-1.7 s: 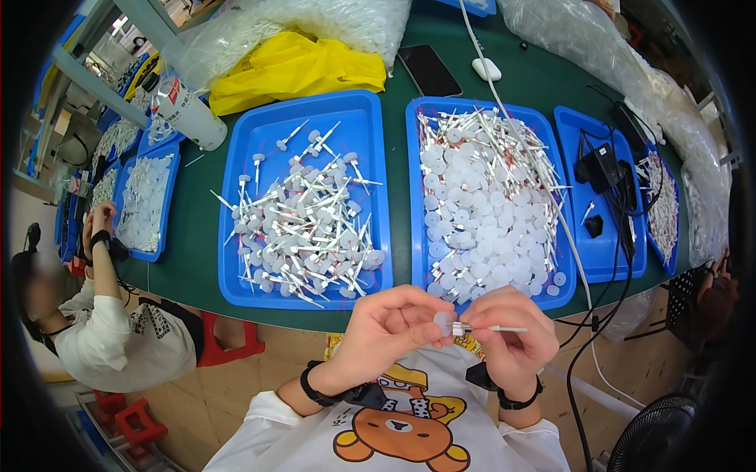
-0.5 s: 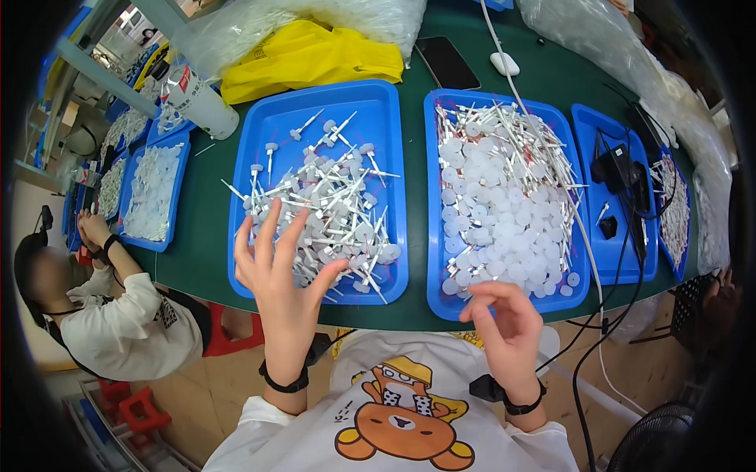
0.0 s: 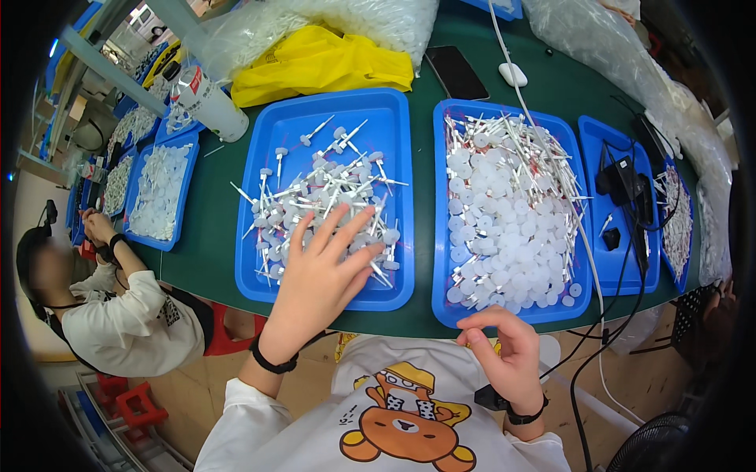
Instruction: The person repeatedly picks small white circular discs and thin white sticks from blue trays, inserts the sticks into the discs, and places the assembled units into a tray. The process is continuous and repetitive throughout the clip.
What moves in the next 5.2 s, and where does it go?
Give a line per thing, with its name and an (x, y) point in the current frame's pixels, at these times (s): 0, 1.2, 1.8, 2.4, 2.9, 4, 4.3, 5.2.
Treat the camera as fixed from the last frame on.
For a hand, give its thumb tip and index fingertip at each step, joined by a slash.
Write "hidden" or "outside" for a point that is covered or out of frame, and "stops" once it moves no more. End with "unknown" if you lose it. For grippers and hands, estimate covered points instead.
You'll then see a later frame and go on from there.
white plastic disc: hidden hidden hidden (441, 297) (447, 307) (457, 349) (460, 357) hidden
thin white stick with wires: hidden hidden hidden (512, 234) (535, 314) (508, 360) (506, 366) hidden
left hand: (362, 270)/(376, 247) (451, 303)/(452, 291) (447, 294)/(448, 286) (438, 301)/(441, 282) (430, 300)/(450, 290) (453, 377)/(457, 334) (454, 382)/(458, 344) (436, 299)/(448, 270)
right hand: (466, 335)/(461, 324) (478, 243)/(475, 239) (468, 237)/(472, 234) (498, 256)/(502, 244) (502, 322)/(516, 305) (462, 360)/(479, 344) (456, 370)/(474, 347) (515, 299)/(516, 284)

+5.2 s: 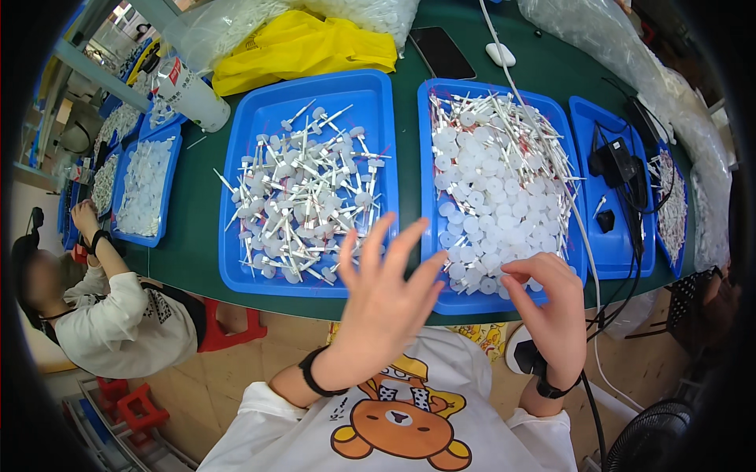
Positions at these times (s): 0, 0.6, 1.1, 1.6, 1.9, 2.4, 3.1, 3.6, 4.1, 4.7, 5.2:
white plastic disc: hidden hidden (433, 276) (421, 280) (431, 294) (435, 300) (448, 307) (446, 311) (446, 322) hidden hidden
thin white stick with wires: hidden hidden hidden hidden (471, 299) (469, 304) (466, 311) (464, 317) (460, 321) hidden hidden
left hand: (427, 283)/(438, 253) (440, 287)/(460, 265) (426, 292)/(437, 260) (414, 292)/(429, 255) (418, 312)/(438, 270) (425, 318)/(446, 275) (445, 322)/(459, 283) (449, 331)/(448, 291) (447, 336)/(456, 298) (335, 256)/(328, 223) (469, 285)/(469, 278)
right hand: (508, 283)/(510, 267) (481, 209)/(482, 206) (469, 203)/(472, 199) (471, 302)/(476, 279) (472, 316)/(471, 299) (482, 327)/(473, 302) (468, 324)/(468, 301) (460, 331)/(474, 303) (456, 333)/(460, 313) (523, 277)/(536, 242) (515, 282)/(519, 259)

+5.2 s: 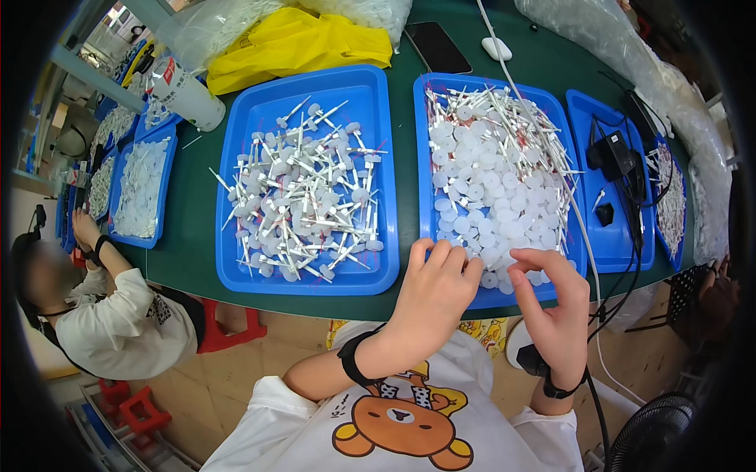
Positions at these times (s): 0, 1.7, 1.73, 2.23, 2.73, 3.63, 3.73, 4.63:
white plastic disc: hidden (405, 277) (408, 280) (417, 294) (440, 313) (444, 327) (441, 319) hidden
thin white stick with wires: hidden (468, 293) (466, 296) (464, 309) (463, 314) (458, 322) (454, 315) hidden
left hand: (468, 281)/(468, 274) (396, 295)/(397, 252) (398, 297)/(400, 255) (404, 316)/(412, 273) (431, 336)/(442, 295) (437, 336)/(442, 312) (432, 330)/(437, 306) (462, 286)/(477, 261)
right hand: (515, 278)/(518, 254) (469, 305)/(467, 281) (469, 309)/(467, 285) (477, 333)/(469, 302) (464, 325)/(469, 305) (459, 332)/(460, 325) (456, 331)/(455, 315) (499, 281)/(505, 265)

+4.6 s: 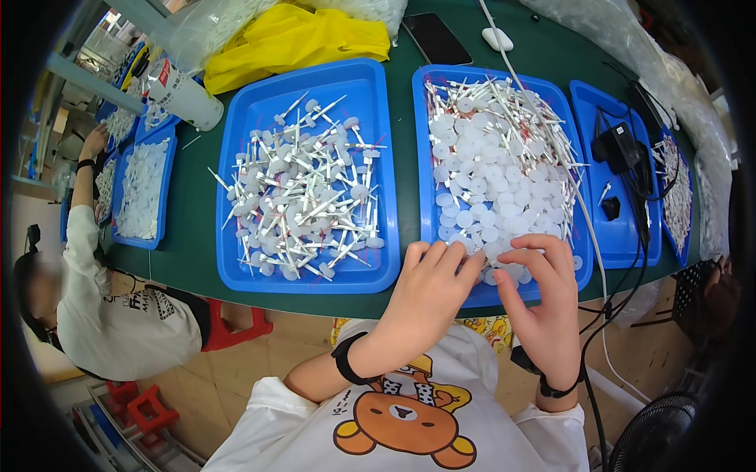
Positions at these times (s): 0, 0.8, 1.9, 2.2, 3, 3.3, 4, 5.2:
white plastic disc: hidden (427, 273) (437, 284) (445, 295) (460, 311) (466, 317) (461, 320) hidden
thin white stick with wires: hidden hidden (533, 285) (541, 319) (507, 331) (516, 323) (507, 313) hidden
left hand: (466, 282)/(480, 257) (421, 289)/(428, 258) (424, 302)/(435, 263) (430, 313)/(445, 274) (445, 334)/(461, 291) (453, 335)/(459, 296) (452, 335)/(453, 305) (453, 288)/(454, 267)
right hand: (503, 278)/(508, 262) (494, 274)/(494, 274) (515, 297)/(536, 273) (524, 328)/(555, 307) (475, 331)/(492, 313) (473, 328)/(493, 311) (463, 321)/(476, 307) (500, 273)/(501, 250)

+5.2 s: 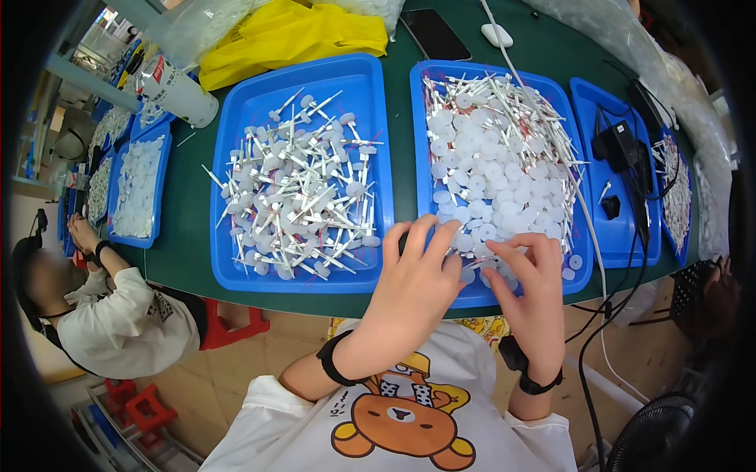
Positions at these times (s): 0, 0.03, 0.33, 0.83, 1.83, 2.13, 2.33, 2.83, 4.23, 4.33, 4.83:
white plastic disc: hidden hidden hidden (465, 299) (451, 309) (461, 310) (463, 321) (459, 331) hidden hidden hidden
thin white stick with wires: hidden hidden (512, 257) (520, 288) (531, 327) (516, 324) (483, 322) (474, 338) hidden hidden hidden
left hand: (452, 288)/(453, 266) (453, 287)/(452, 266) (445, 285)/(441, 271) (454, 311)/(463, 289) (438, 317)/(450, 286) (452, 336)/(463, 299) (454, 343)/(466, 309) (448, 345)/(461, 317) (454, 297)/(467, 280) (461, 298)/(474, 281) (429, 300)/(431, 286)
right hand: (500, 272)/(501, 249) (496, 272)/(496, 250) (504, 264)/(505, 247) (514, 295)/(516, 263) (502, 336)/(493, 306) (494, 341)/(486, 301) (487, 343)/(487, 306) (483, 351)/(482, 322) (509, 282)/(511, 269) (505, 288)/(507, 275) (494, 283)/(494, 271)

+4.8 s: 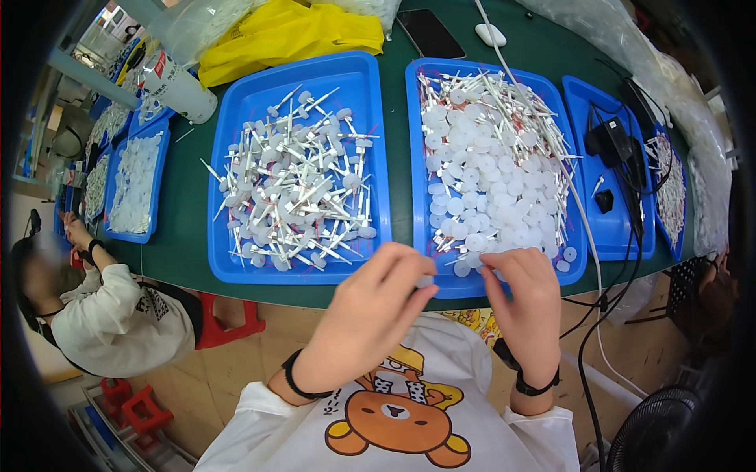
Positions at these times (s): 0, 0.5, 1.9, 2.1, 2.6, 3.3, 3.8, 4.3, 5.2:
white plastic disc: (424, 281) (391, 273) (420, 282) (429, 292) (433, 298) (439, 301) (435, 299) (434, 312) (448, 323)
thin white stick with wires: hidden (446, 244) (469, 302) (467, 303) (463, 306) (458, 309) (454, 307) (468, 317) (477, 317)
left hand: (423, 291)/(425, 277) (386, 281)/(398, 262) (411, 300)/(420, 266) (421, 306)/(432, 277) (425, 309)/(432, 280) (433, 319)/(443, 288) (429, 316)/(438, 285) (427, 325)/(430, 295) (438, 342)/(439, 302)
right hand: (488, 275)/(487, 262) (461, 257)/(460, 249) (459, 318)/(446, 285) (465, 315)/(453, 283) (466, 317)/(456, 293) (457, 322)/(462, 305) (455, 313)/(462, 292) (443, 324)/(446, 306) (460, 323)/(453, 316)

